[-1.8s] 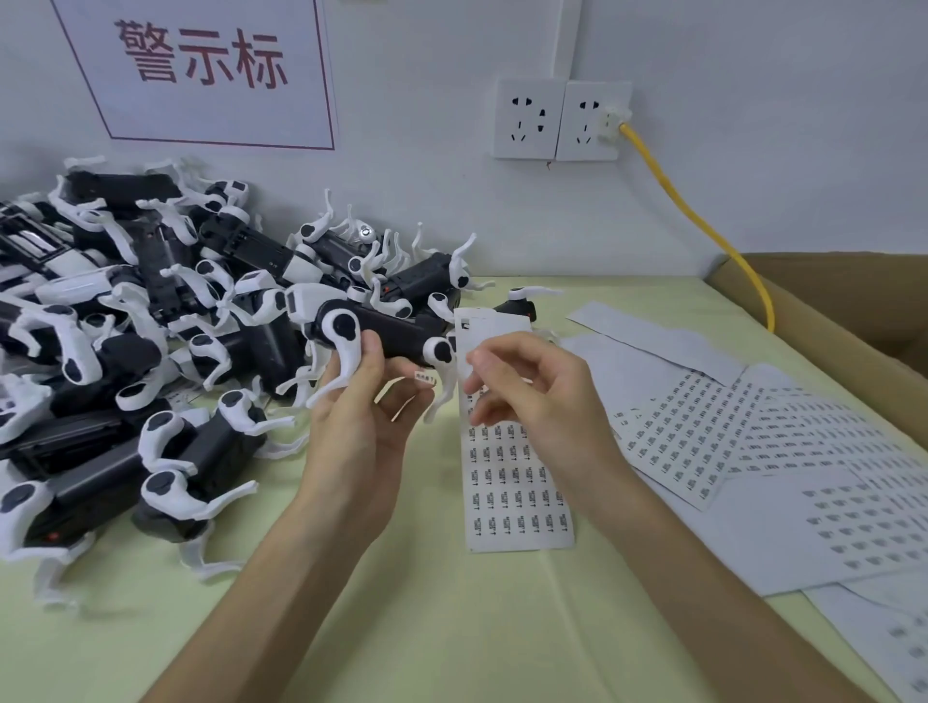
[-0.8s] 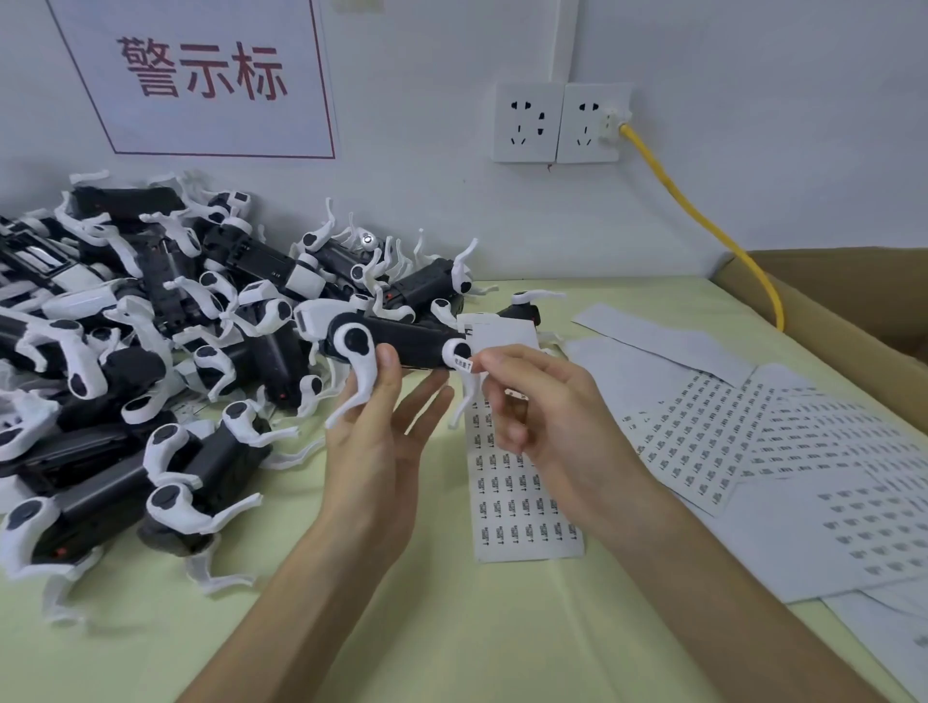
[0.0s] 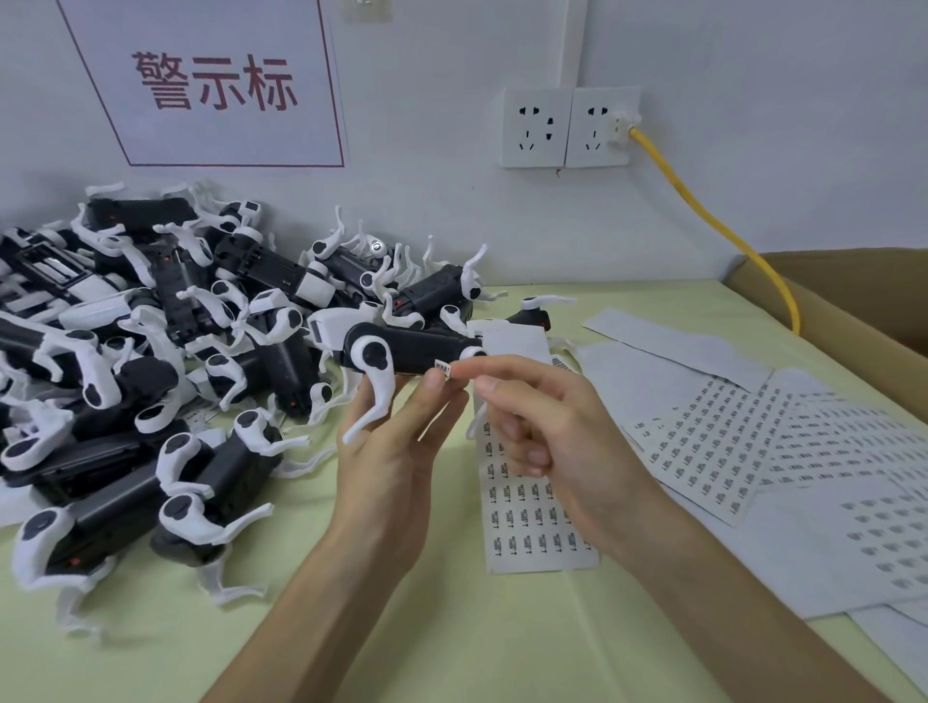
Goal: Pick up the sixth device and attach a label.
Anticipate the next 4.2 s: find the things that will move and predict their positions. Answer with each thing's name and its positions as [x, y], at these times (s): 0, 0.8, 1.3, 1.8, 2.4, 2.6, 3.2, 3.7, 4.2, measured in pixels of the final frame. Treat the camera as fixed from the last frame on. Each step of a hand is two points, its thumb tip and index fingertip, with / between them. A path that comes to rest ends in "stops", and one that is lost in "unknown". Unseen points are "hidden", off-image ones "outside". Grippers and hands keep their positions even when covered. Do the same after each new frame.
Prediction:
black and white robot dog toy: [406, 349] [395, 352] [392, 354] [379, 364] [397, 356] [385, 351] [385, 347] [379, 346] [393, 339]
small white printed label: [442, 368] [431, 370] [428, 372] [413, 380] [430, 371] [412, 366] [413, 362] [418, 359] [423, 355]
left hand: [450, 376]/[431, 381] [442, 380]/[418, 380] [434, 377]/[405, 366] [413, 381]/[407, 386] [436, 374]/[441, 372] [427, 361]/[429, 377] [370, 345]/[425, 363] [406, 349]/[425, 388] [434, 359]/[435, 356]
right hand: [476, 384]/[448, 376] [461, 401]/[434, 375] [460, 404]/[427, 379] [453, 414]/[418, 382] [467, 390]/[469, 329] [452, 397]/[459, 334] [452, 394]/[454, 340] [448, 390]/[452, 335] [463, 381]/[465, 326]

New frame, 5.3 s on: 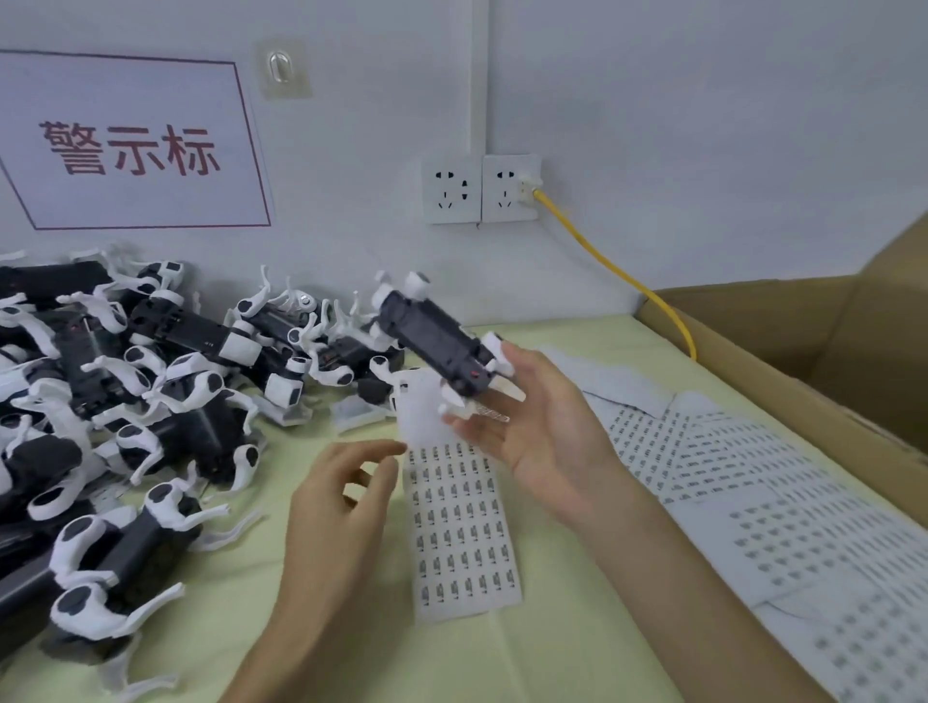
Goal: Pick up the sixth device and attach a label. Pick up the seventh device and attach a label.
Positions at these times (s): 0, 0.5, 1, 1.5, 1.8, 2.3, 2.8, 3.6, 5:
black and white robot dog toy: [435, 341] [797, 339] hidden hidden hidden hidden hidden hidden hidden
black and white robot dog toy: [430, 378] [430, 378] [430, 378] [412, 399] [413, 407] [388, 414] [416, 475] [389, 468] [379, 459]
left hand: [396, 451]/[412, 445] [419, 491]/[445, 466] [435, 502]/[456, 503] [420, 489]/[443, 484] [429, 477]/[370, 419] [408, 443]/[392, 438] [422, 457]/[479, 462] [443, 474]/[451, 434] [385, 446]/[435, 446]
right hand: [487, 344]/[464, 357] [813, 349]/[771, 342] [474, 371]/[474, 366] [490, 372]/[463, 369] [515, 351]/[492, 351] [481, 376]/[453, 385] [450, 391]/[435, 404] [425, 423]/[424, 437] [427, 432]/[407, 425]

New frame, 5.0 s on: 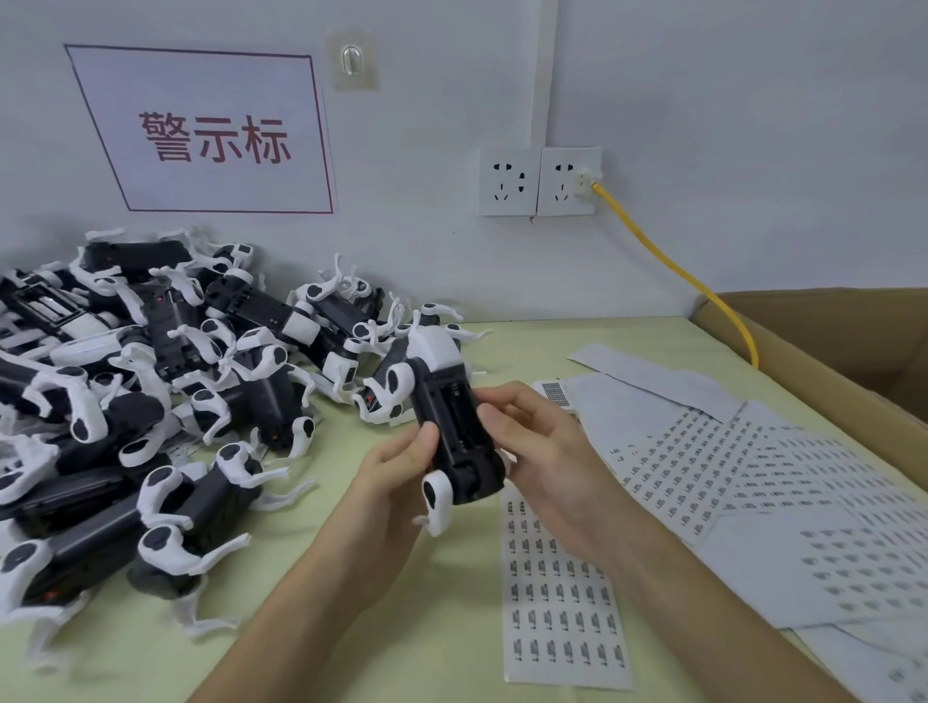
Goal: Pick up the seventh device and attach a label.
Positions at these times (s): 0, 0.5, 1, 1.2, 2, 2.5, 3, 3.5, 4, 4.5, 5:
black and white robot dog toy: [452, 420] [440, 412] [420, 407] [408, 402] [387, 397] [363, 400] [396, 396] [349, 384] [380, 384] stops
narrow white label sheet: [557, 561] [557, 561] [557, 561] [557, 561] [557, 561] [570, 554] [557, 578] [517, 506] [496, 476] stops
small white printed label: hidden hidden hidden hidden hidden hidden hidden [488, 443] [477, 432] [469, 435] [475, 430]
left hand: [438, 424]/[484, 430] [424, 406]/[479, 406] [430, 420]/[456, 412] [422, 410]/[442, 403] [395, 400]/[402, 425] [376, 396]/[425, 413] [469, 458]/[445, 451] [432, 420]/[435, 420] [456, 458]/[455, 424] [462, 450]/[440, 386] [460, 451]/[454, 391]
right hand: [480, 413]/[459, 405] [468, 434]/[461, 413] [435, 450]/[438, 403] [411, 470]/[422, 396] [530, 473]/[529, 419] [534, 476]/[485, 406] [509, 479]/[446, 385] [513, 448]/[476, 450] [496, 437]/[485, 425] [472, 439]/[477, 435] [487, 434]/[485, 441]

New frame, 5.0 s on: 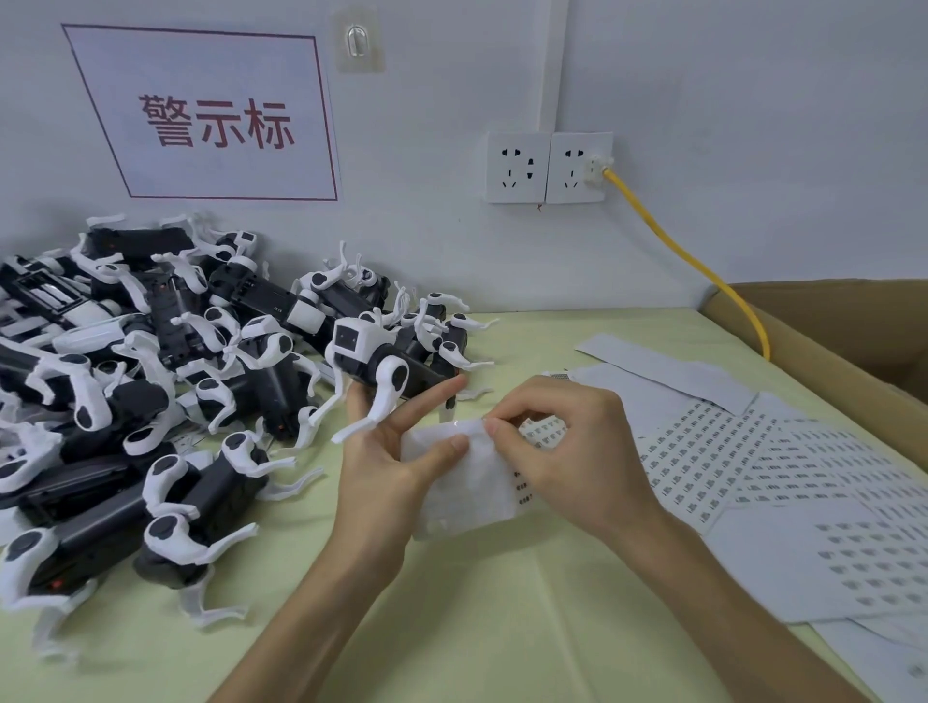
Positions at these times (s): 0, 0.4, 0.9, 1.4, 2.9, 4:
black and white robot dog toy: [394, 368] [379, 366] [357, 360] [380, 367] [366, 385] [400, 375]
narrow white label sheet: [509, 468] [501, 457] [524, 531] stops
small white printed label: [486, 420] [485, 364] [481, 383] [476, 403] [521, 362] [432, 397]
left hand: [471, 441]/[464, 380] [463, 439]/[452, 377] [438, 413]/[436, 362] [456, 413]/[468, 433] [374, 380]/[376, 402] [430, 409]/[424, 379]
right hand: [498, 424]/[495, 431] [509, 392]/[510, 402] [526, 386]/[526, 396] [492, 406]/[482, 405] [530, 365]/[540, 373] [472, 426]/[433, 405]

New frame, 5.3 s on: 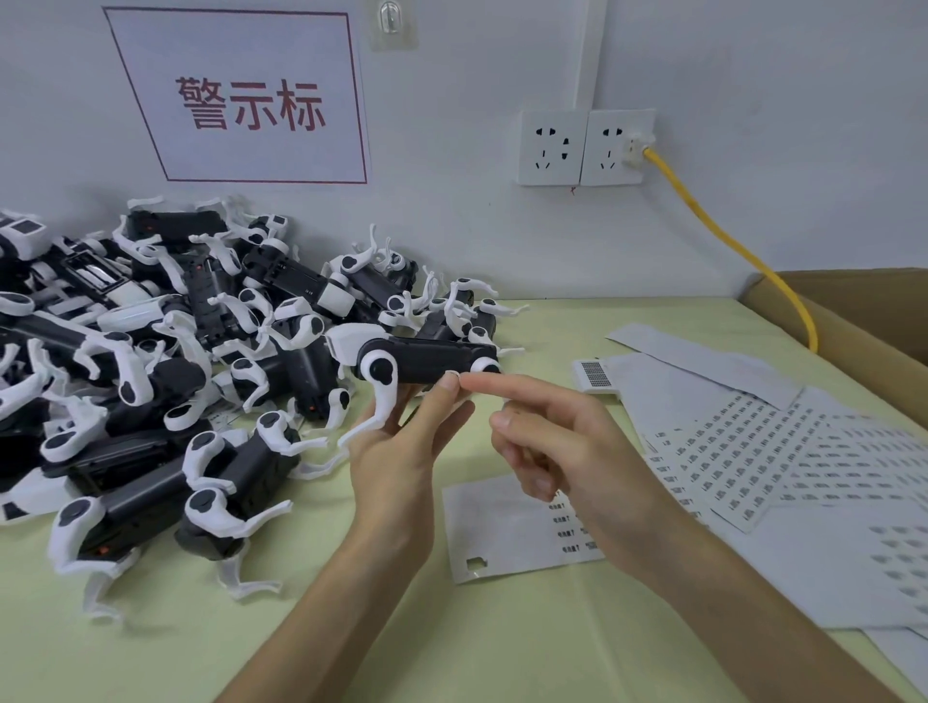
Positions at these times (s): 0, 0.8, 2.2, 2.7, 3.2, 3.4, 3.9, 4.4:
black and white robot dog toy: [420, 359] [380, 363] [426, 362] [420, 366] [433, 356] [425, 358] [435, 364] [435, 356]
small white printed label: [452, 375] [410, 372] [452, 378] [445, 381] [456, 371] stops
left hand: [453, 383]/[449, 367] [405, 376]/[410, 366] [451, 374]/[466, 375] [447, 374]/[461, 384] [415, 373]/[459, 376] [456, 367]/[467, 376] [461, 378]/[470, 380] [439, 371]/[467, 382]
right hand: [482, 417]/[454, 381] [513, 402]/[485, 368] [502, 406]/[501, 363] [494, 415]/[493, 372] [503, 405]/[501, 363] [495, 409]/[498, 367] [499, 412]/[504, 375] [498, 410]/[509, 360]

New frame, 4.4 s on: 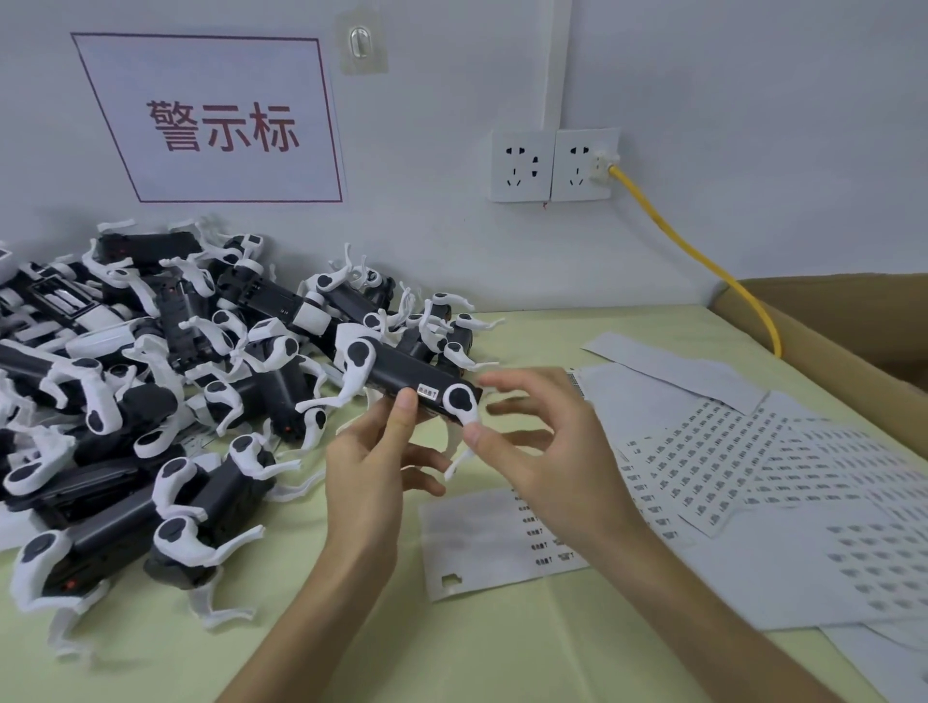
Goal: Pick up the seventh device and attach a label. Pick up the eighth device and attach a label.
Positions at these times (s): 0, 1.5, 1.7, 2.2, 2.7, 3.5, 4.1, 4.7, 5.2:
black and white robot dog toy: [454, 349] [454, 349] [454, 349] [478, 334] [425, 382] [463, 393] [518, 443] [481, 404] [512, 435]
left hand: [410, 390]/[439, 399] [439, 437]/[465, 434] [437, 437]/[462, 433] [435, 428]/[459, 420] [431, 389]/[486, 392] [482, 416]/[507, 410] [526, 470]/[526, 475] [485, 427]/[516, 412] [514, 452]/[541, 459]
right hand: [469, 427]/[479, 377] [608, 370]/[591, 357] [487, 392]/[495, 362] [528, 326]/[532, 355] [495, 409]/[492, 433] [495, 416]/[483, 380] [527, 411]/[561, 427] [493, 440]/[495, 398] [527, 396]/[557, 430]

